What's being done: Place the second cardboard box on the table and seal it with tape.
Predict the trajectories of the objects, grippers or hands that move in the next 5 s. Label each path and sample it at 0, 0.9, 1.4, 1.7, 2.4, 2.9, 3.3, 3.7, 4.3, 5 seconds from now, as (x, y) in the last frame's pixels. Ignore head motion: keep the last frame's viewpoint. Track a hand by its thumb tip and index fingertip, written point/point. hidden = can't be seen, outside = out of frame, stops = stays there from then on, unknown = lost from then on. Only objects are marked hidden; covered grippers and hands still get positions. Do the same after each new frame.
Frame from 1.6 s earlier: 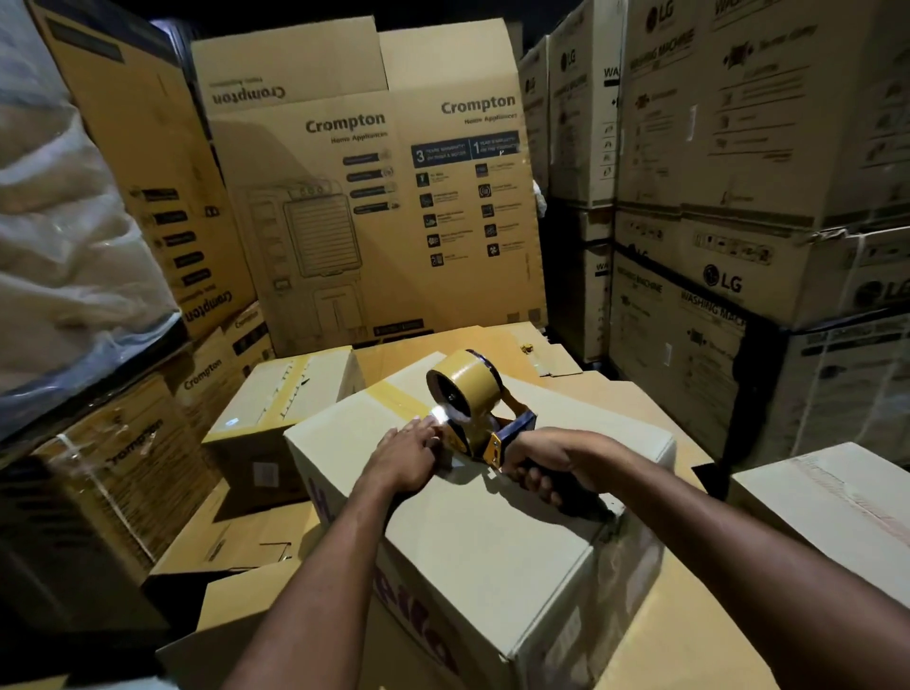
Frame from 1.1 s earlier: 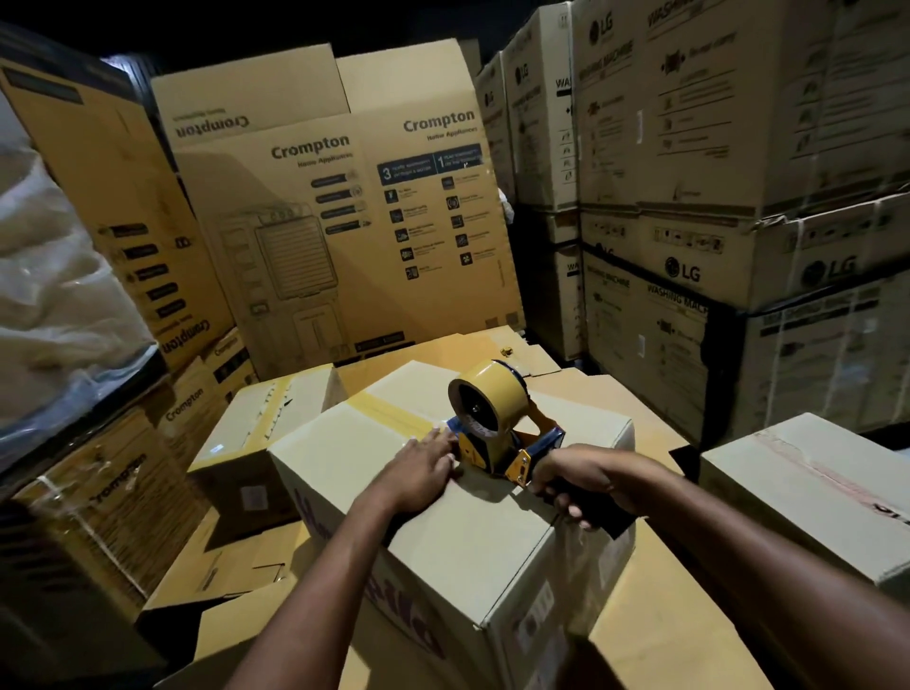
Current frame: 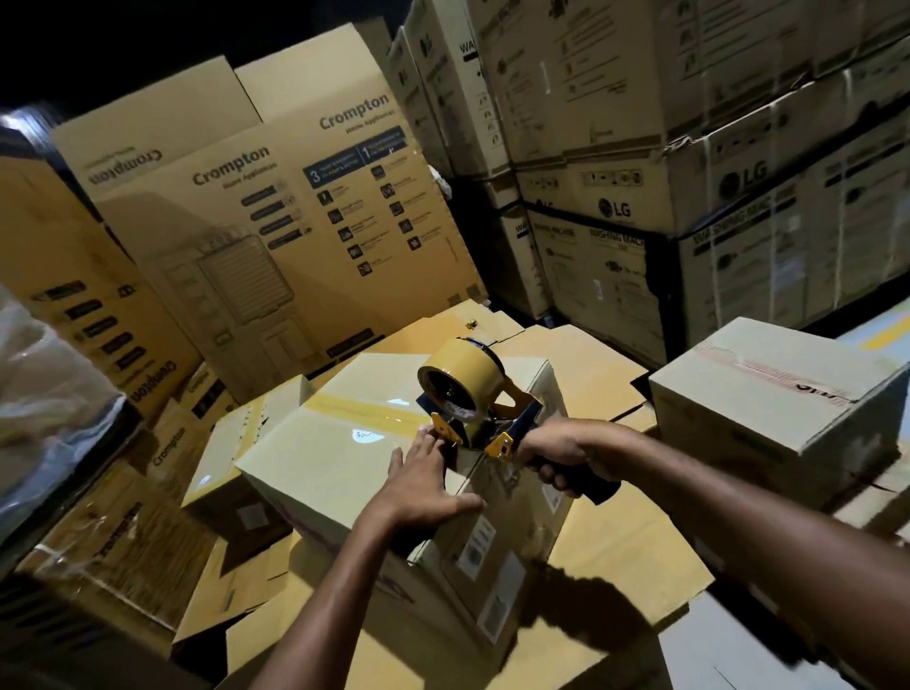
large cardboard box with purple lettering: (408, 491) (405, 473) (413, 472) (415, 469) (414, 458) (413, 460) (377, 487) (367, 484) (349, 482) (354, 473)
handheld tape dispenser with tape roll: (481, 413) (465, 419) (496, 441) (496, 454) (505, 475) (564, 478) (586, 472) (551, 494) (551, 510) (551, 510)
left hand: (488, 497)/(452, 431) (438, 483)/(417, 425) (443, 487)/(423, 421) (444, 485)/(423, 420) (452, 482)/(422, 415) (450, 488)/(421, 414) (343, 538)/(346, 453) (327, 545)/(326, 471) (334, 535)/(322, 471) (302, 504)/(319, 471)
right hand: (523, 462)/(533, 463) (504, 474)/(510, 477) (544, 510)/(550, 506) (559, 517)/(559, 514) (516, 548)/(540, 536) (559, 534)/(584, 524) (567, 516)/(591, 517) (523, 521)/(533, 531) (402, 491)/(417, 480) (366, 518)/(375, 517)

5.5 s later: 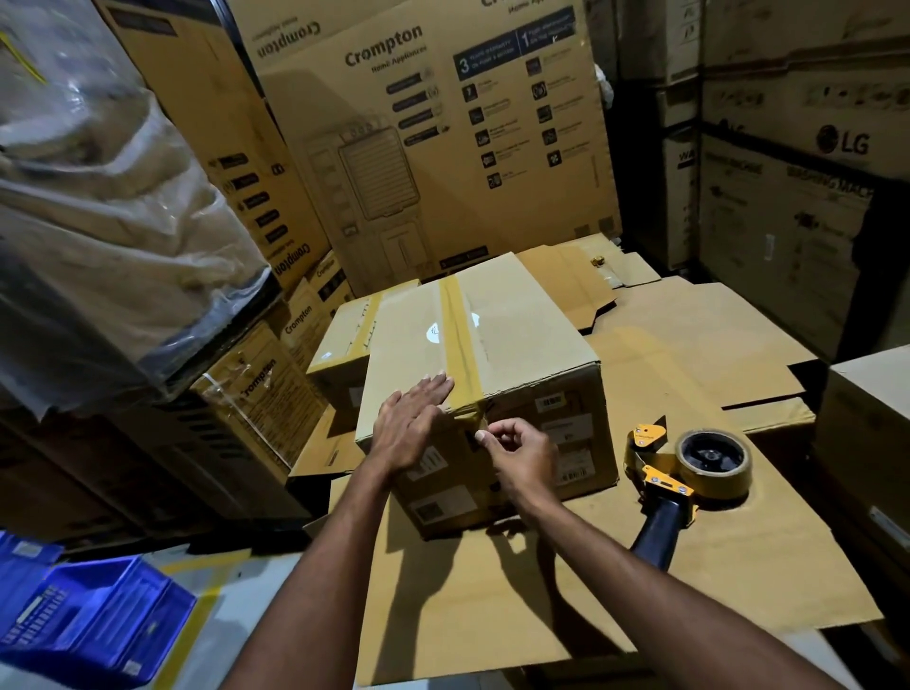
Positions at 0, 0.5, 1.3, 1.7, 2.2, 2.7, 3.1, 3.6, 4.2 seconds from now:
large cardboard box with purple lettering: (483, 390) (483, 390) (485, 389) (483, 388) (479, 386) (476, 388) (477, 394) (483, 386) (478, 368)
left hand: (436, 404)/(450, 375) (451, 395)/(449, 376) (479, 426)/(451, 377) (474, 432)/(450, 376) (466, 418)/(453, 382) (452, 347)/(432, 323) (446, 335)/(424, 327) (444, 307)/(428, 283) (441, 305)/(448, 295)
right hand: (481, 435)/(487, 432) (485, 443)/(498, 436) (524, 463)/(539, 464) (478, 418)/(502, 383) (491, 431)/(497, 381) (469, 367)/(497, 342) (461, 321)/(500, 299) (455, 316)/(467, 289) (454, 311)/(455, 305)

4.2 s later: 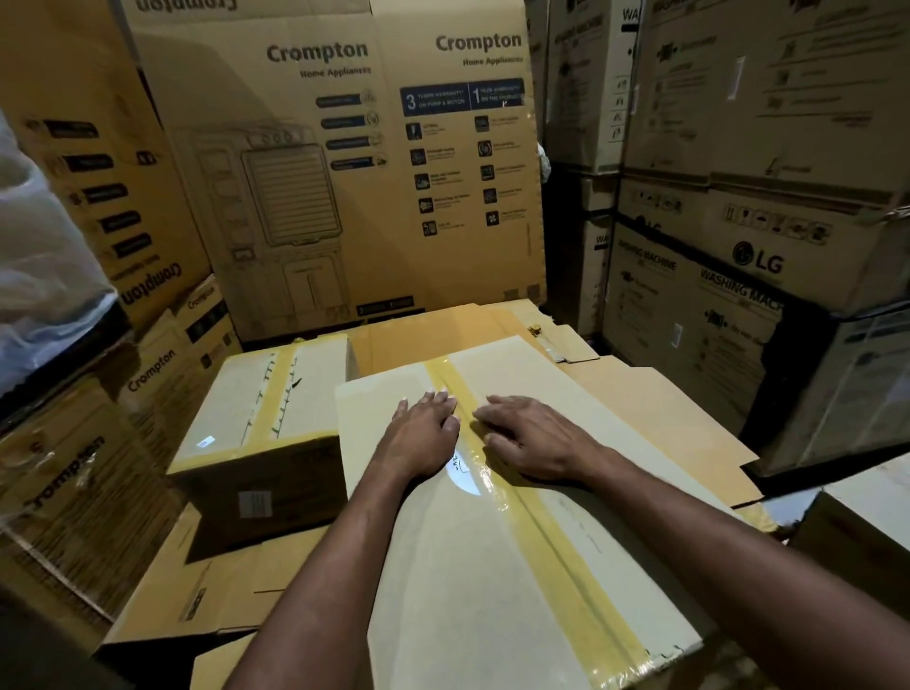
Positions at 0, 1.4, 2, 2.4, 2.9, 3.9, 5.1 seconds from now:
large cardboard box with purple lettering: (519, 526) (503, 503) (511, 515) (528, 519) (540, 560) (571, 598) (549, 612)
left hand: (451, 414)/(454, 394) (441, 393)/(437, 371) (444, 392)/(441, 370) (448, 393)/(441, 372) (503, 443)/(484, 413) outside/(618, 646) (832, 611)/(742, 587)
right hand: (487, 434)/(477, 419) (454, 401)/(449, 375) (462, 419)/(458, 390) (531, 550)/(513, 485) (584, 615)/(557, 552) outside outside

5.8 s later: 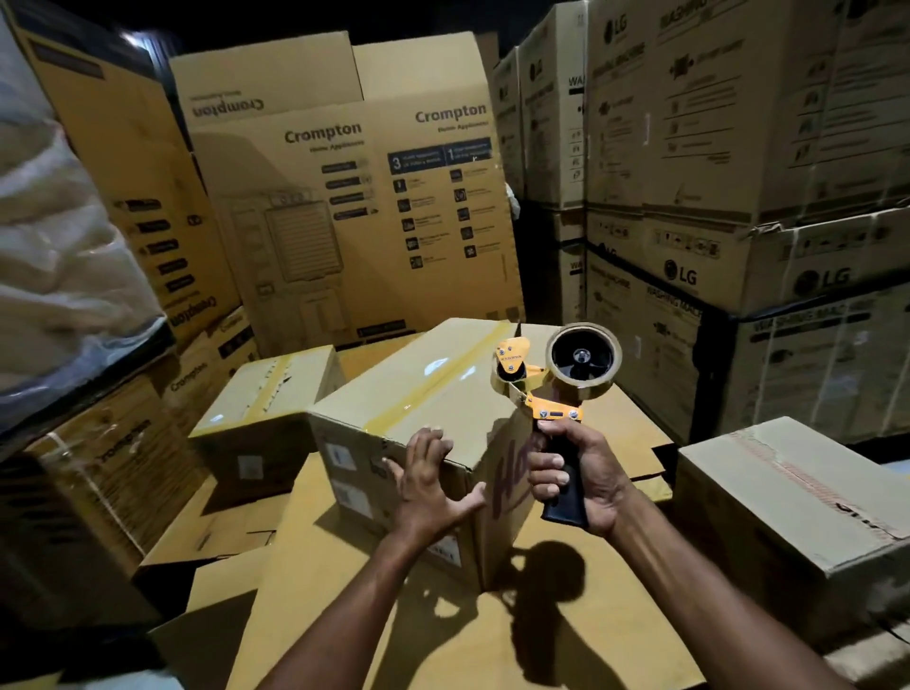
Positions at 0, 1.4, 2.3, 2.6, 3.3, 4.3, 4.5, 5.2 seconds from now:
large cardboard box with purple lettering: (434, 434) (409, 443) (409, 443) (409, 443) (409, 443) (410, 439) stops
handheld tape dispenser with tape roll: (560, 396) (353, 350) (337, 377) (342, 383) (341, 392) (366, 401) (399, 406) (434, 420)
left hand: (485, 484)/(457, 449) (322, 388)/(326, 391) (293, 395)/(294, 407) (300, 400)/(300, 411) (300, 411)/(302, 425) (310, 453)/(317, 414) (322, 451)/(322, 411) (354, 475)/(366, 432)
right hand: (535, 428)/(550, 445) (348, 395)/(358, 398) (351, 414)/(359, 419) (359, 421)/(365, 427) (359, 429)/(368, 434) (391, 440)/(401, 446) (425, 454)/(437, 459) (463, 473)/(475, 479)

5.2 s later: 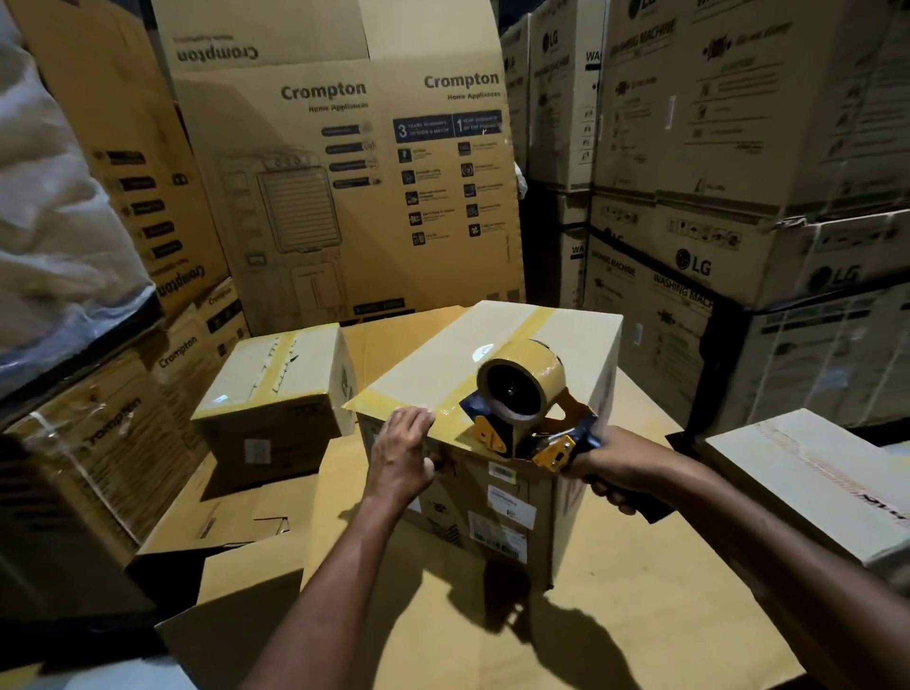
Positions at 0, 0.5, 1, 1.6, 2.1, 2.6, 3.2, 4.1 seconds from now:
large cardboard box with purple lettering: (486, 427) (498, 424) (522, 429) (527, 427) (494, 427) (469, 435) (469, 434) (465, 428)
handheld tape dispenser with tape roll: (530, 415) (568, 433) (605, 467) (612, 512) (660, 520) (632, 538) stops
left hand: (418, 470)/(429, 423) (494, 488)/(485, 442) (497, 485)/(494, 449) (498, 480)/(493, 446) (507, 482)/(493, 450) (523, 482)/(495, 441) (542, 449)/(518, 421) (556, 416)/(524, 434)
right hand: (566, 473)/(579, 479) (613, 498)/(631, 505) (671, 540)/(685, 555) (628, 596)/(639, 603) (649, 579)/(677, 582) (601, 552)/(602, 576) (592, 423)/(567, 444) (575, 437)/(563, 449)

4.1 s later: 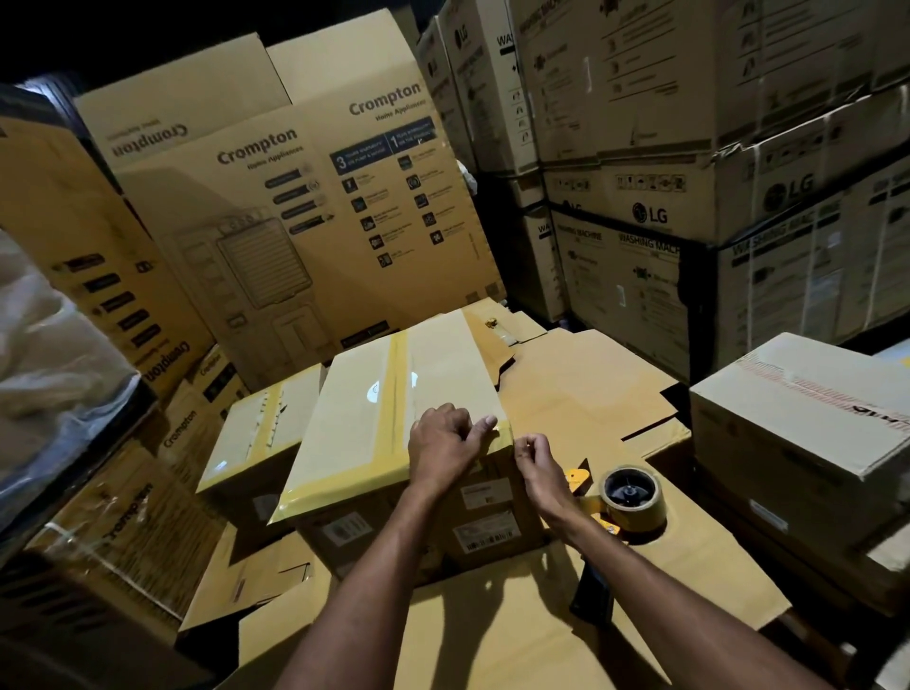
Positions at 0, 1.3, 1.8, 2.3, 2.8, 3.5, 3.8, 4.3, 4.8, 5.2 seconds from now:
large cardboard box with purple lettering: (408, 448) (399, 454) (392, 455) (394, 455) (387, 457) (372, 459) stops
left hand: (492, 415)/(468, 440) (470, 500)/(456, 444) (403, 466)/(392, 456) (404, 476)/(393, 458) (352, 485)/(345, 469) (321, 502)/(296, 483) (313, 507)/(298, 485) (285, 513)/(275, 493) (275, 518)/(283, 518) (283, 527)/(279, 517)
right hand: (515, 432)/(513, 444) (503, 447)/(513, 414) (450, 491)/(448, 440) (425, 493)/(412, 446) (407, 508)/(384, 466) (348, 505)/(328, 467) (369, 547)/(353, 511) (338, 520)/(312, 485) (328, 520)/(311, 485) (319, 523)/(307, 486)

